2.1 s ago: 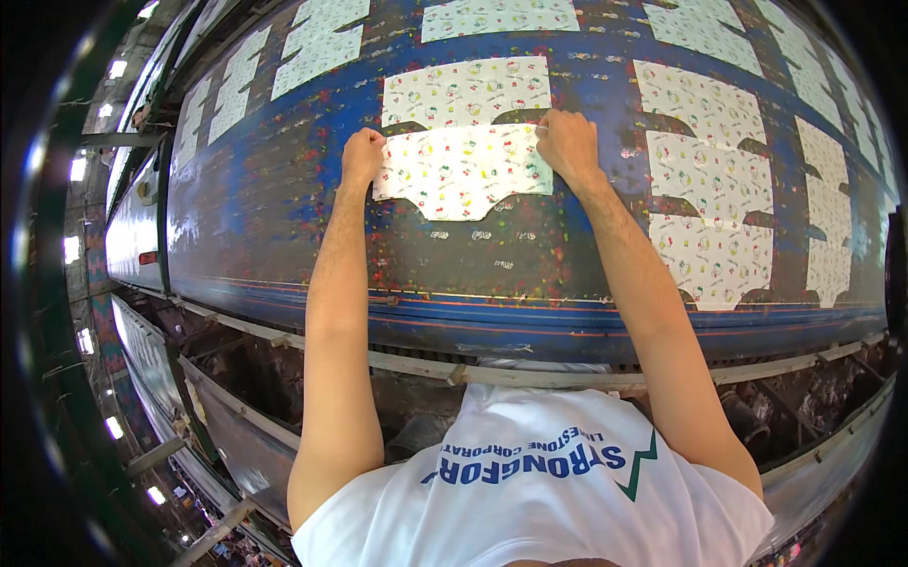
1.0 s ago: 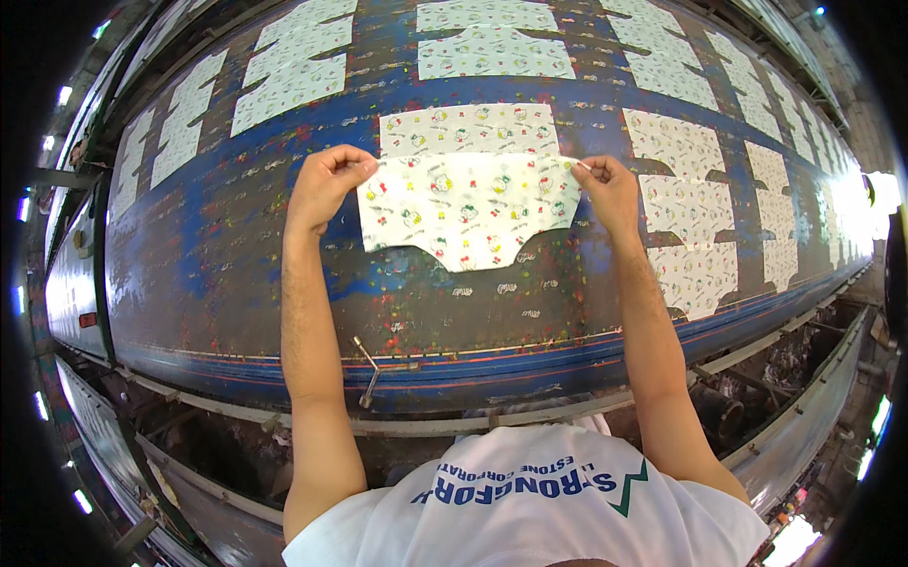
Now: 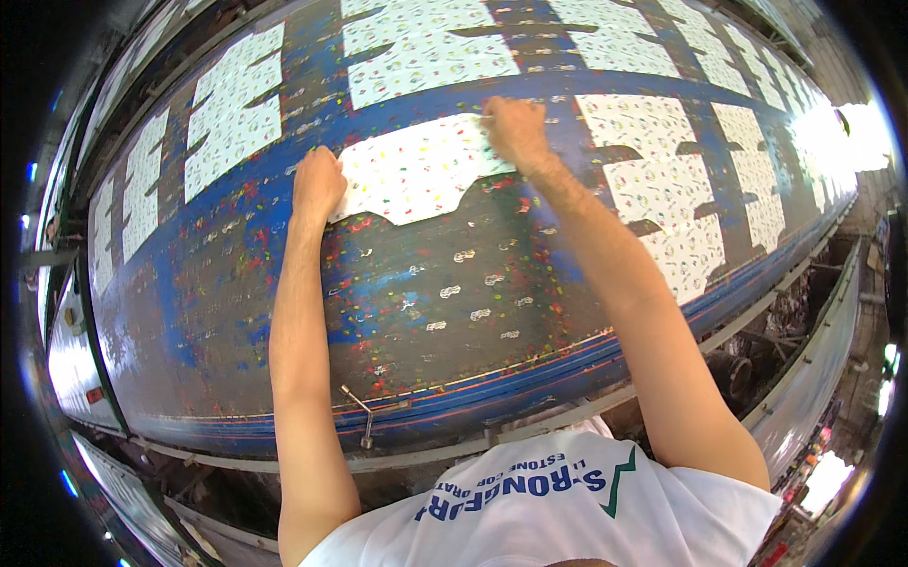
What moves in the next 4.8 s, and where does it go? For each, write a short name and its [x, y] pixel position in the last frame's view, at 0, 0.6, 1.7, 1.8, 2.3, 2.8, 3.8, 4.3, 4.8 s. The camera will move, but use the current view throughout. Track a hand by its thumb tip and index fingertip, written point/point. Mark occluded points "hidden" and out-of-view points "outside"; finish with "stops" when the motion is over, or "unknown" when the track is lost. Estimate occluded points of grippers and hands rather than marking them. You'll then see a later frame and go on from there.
stack of white printed fabric pieces: [418, 170] [508, 269] [691, 283] [678, 265] [661, 255] [660, 256] [659, 194] [641, 193] [648, 194]
left hand: [339, 163]/[334, 162] [445, 325]/[447, 313] [644, 286]/[638, 283] [625, 259]/[620, 255] [603, 239]/[598, 236] [601, 240]/[596, 235] [600, 171]/[590, 170] [578, 167]/[569, 166] [592, 171]/[583, 167]
right hand: [485, 124]/[489, 116] [593, 218]/[598, 213] [729, 237]/[727, 232] [718, 223]/[717, 218] [697, 214]/[700, 210] [695, 219]/[698, 210] [699, 163]/[697, 158] [680, 156]/[680, 153] [682, 159]/[684, 156]

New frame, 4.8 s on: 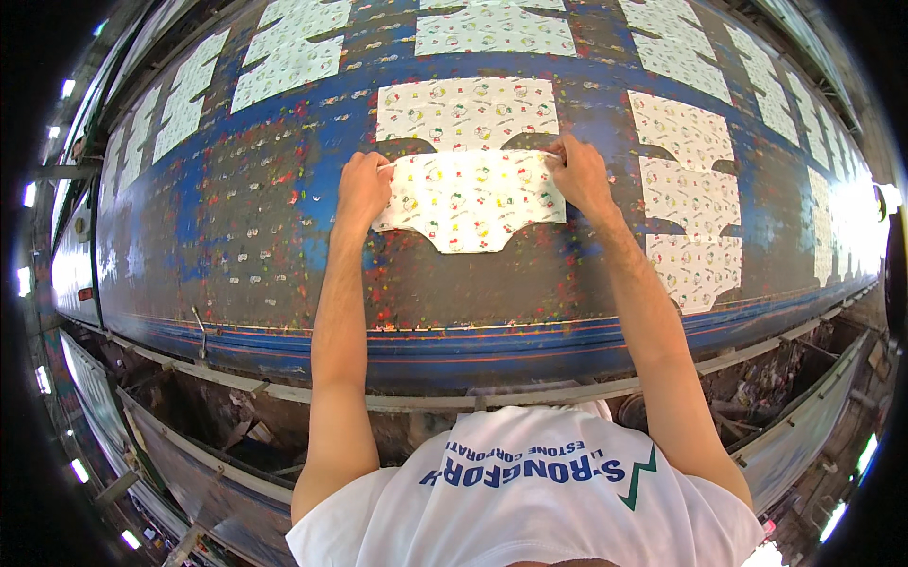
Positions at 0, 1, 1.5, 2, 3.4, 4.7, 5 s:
stack of white printed fabric pieces: [471, 198] [463, 123] [469, 119] [582, 264] [677, 265] [678, 266] [694, 273]
left hand: [388, 168]/[383, 163] [383, 93]/[378, 95] [397, 109]/[395, 104] [490, 278]/[478, 262] [626, 233]/[617, 227] [627, 236]/[619, 231] [648, 247]/[639, 246]
right hand: [549, 161]/[556, 158] [540, 93]/[546, 89] [537, 111]/[535, 103] [656, 221]/[659, 214] [724, 237]/[726, 235] [719, 244]/[723, 237] [730, 251]/[732, 246]

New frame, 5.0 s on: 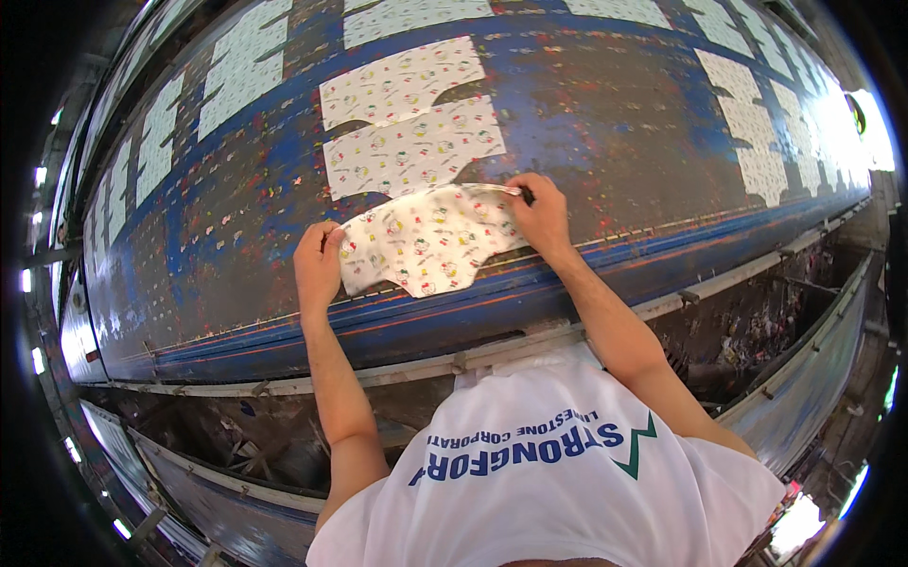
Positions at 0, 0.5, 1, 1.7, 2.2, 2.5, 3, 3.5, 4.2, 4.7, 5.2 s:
stack of white printed fabric pieces: [430, 238] [415, 156] [417, 160] [405, 147] [406, 95] [405, 95] [405, 96] [619, 247] [769, 281] [782, 229] [765, 191]
left hand: [339, 230]/[336, 231] [330, 143]/[326, 144] [337, 150]/[329, 153] [316, 137]/[318, 130] [331, 88]/[325, 88] [331, 91]/[324, 93] [344, 127]/[345, 123] [542, 259]/[532, 258] [761, 267]/[754, 260] [762, 206]/[757, 203] [733, 167]/[726, 164]
right hand: [509, 192]/[513, 185] [489, 103]/[492, 101] [487, 109]/[495, 103] [499, 92]/[503, 86] [468, 46]/[474, 44] [468, 47]/[471, 43] [472, 91]/[471, 84] [680, 219]/[685, 213] [784, 283]/[787, 276] [809, 231]/[806, 229] [791, 173]/[790, 170]

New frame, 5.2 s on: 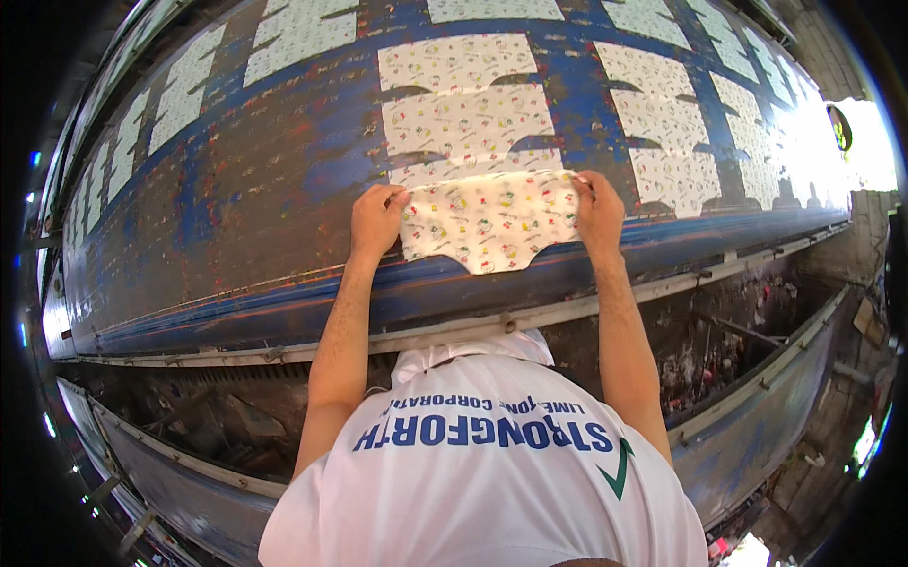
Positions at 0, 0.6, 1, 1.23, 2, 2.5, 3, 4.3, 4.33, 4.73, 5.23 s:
stack of white printed fabric pieces: [490, 218] [480, 200] [478, 202] [481, 202] [484, 202] [480, 192] [468, 137] [454, 75] stops
left hand: [405, 195]/[402, 192] [391, 183]/[387, 176] [392, 179]/[384, 180] [396, 179]/[390, 180] [406, 185]/[397, 181] [392, 167]/[390, 162] [387, 118]/[382, 114] [380, 57]/[376, 56] [382, 53]/[377, 51] [381, 61]/[370, 65] [385, 63]/[372, 66]
right hand: [579, 181]/[582, 176] [549, 160]/[551, 155] [548, 161]/[551, 154] [550, 160]/[555, 154] [556, 169]/[560, 158] [567, 164]/[571, 161] [538, 99]/[541, 96] [530, 54]/[532, 51] [525, 50]/[528, 46] stops

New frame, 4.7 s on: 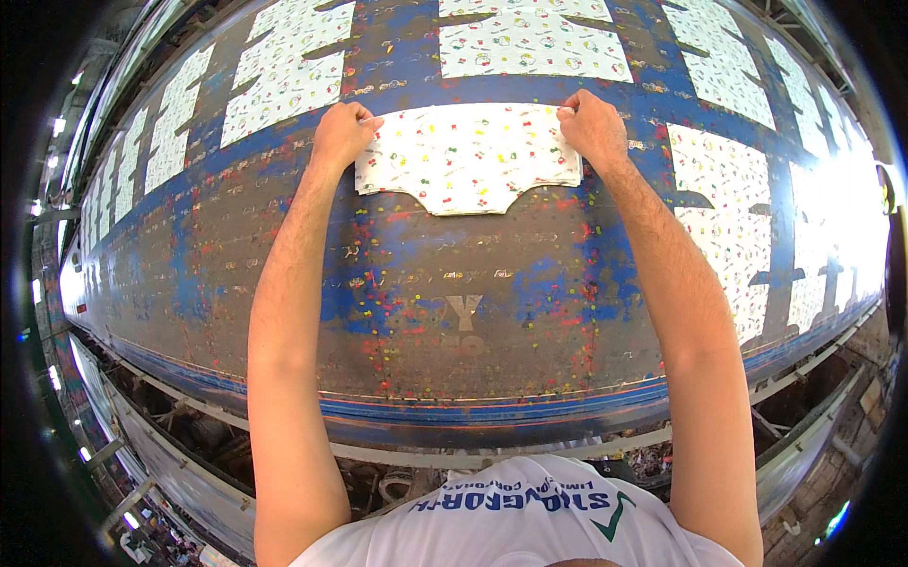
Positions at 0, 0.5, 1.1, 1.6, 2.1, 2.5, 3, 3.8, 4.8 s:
stack of white printed fabric pieces: [468, 156] [471, 155] [533, 220] [690, 397] [717, 354] [705, 319] [705, 319] [731, 330] [705, 249]
left hand: [378, 122]/[366, 125] [384, 126]/[368, 127] [424, 317]/[416, 292] [625, 435]/[619, 420] [674, 339]/[665, 332] [659, 295]/[652, 285] [657, 290]/[648, 286] [697, 329]/[698, 319] [652, 210]/[640, 206]
right hand: [564, 112]/[571, 111] [566, 112]/[571, 110] [618, 210]/[615, 198] [756, 349]/[757, 339] [774, 322]/[773, 316] [757, 286]/[758, 281] [753, 282]/[755, 274] [762, 289]/[761, 280] [749, 218]/[752, 215]

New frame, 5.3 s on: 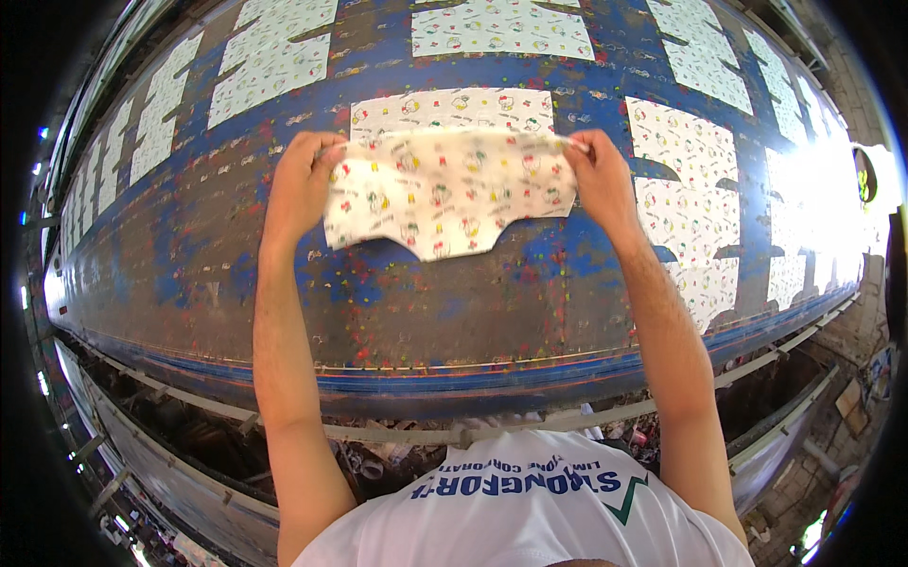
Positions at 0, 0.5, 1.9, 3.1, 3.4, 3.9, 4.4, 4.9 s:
stack of white printed fabric pieces: [451, 191] [450, 138] [692, 354] [675, 294] [676, 295] [662, 288] [666, 290] [672, 292]
left hand: [336, 151]/[338, 143] [360, 110]/[352, 103] [644, 373]/[632, 364] [625, 267]/[621, 257] [622, 271]/[623, 260] [599, 267]/[593, 256] [605, 266]/[601, 257] [613, 264]/[602, 256]
right hand: [570, 149]/[573, 142] [540, 99]/[543, 98] [741, 314]/[741, 305] [721, 257]/[725, 253] [719, 260]/[725, 258] [711, 259]/[713, 249] [713, 259]/[716, 251] [721, 264]/[723, 257]

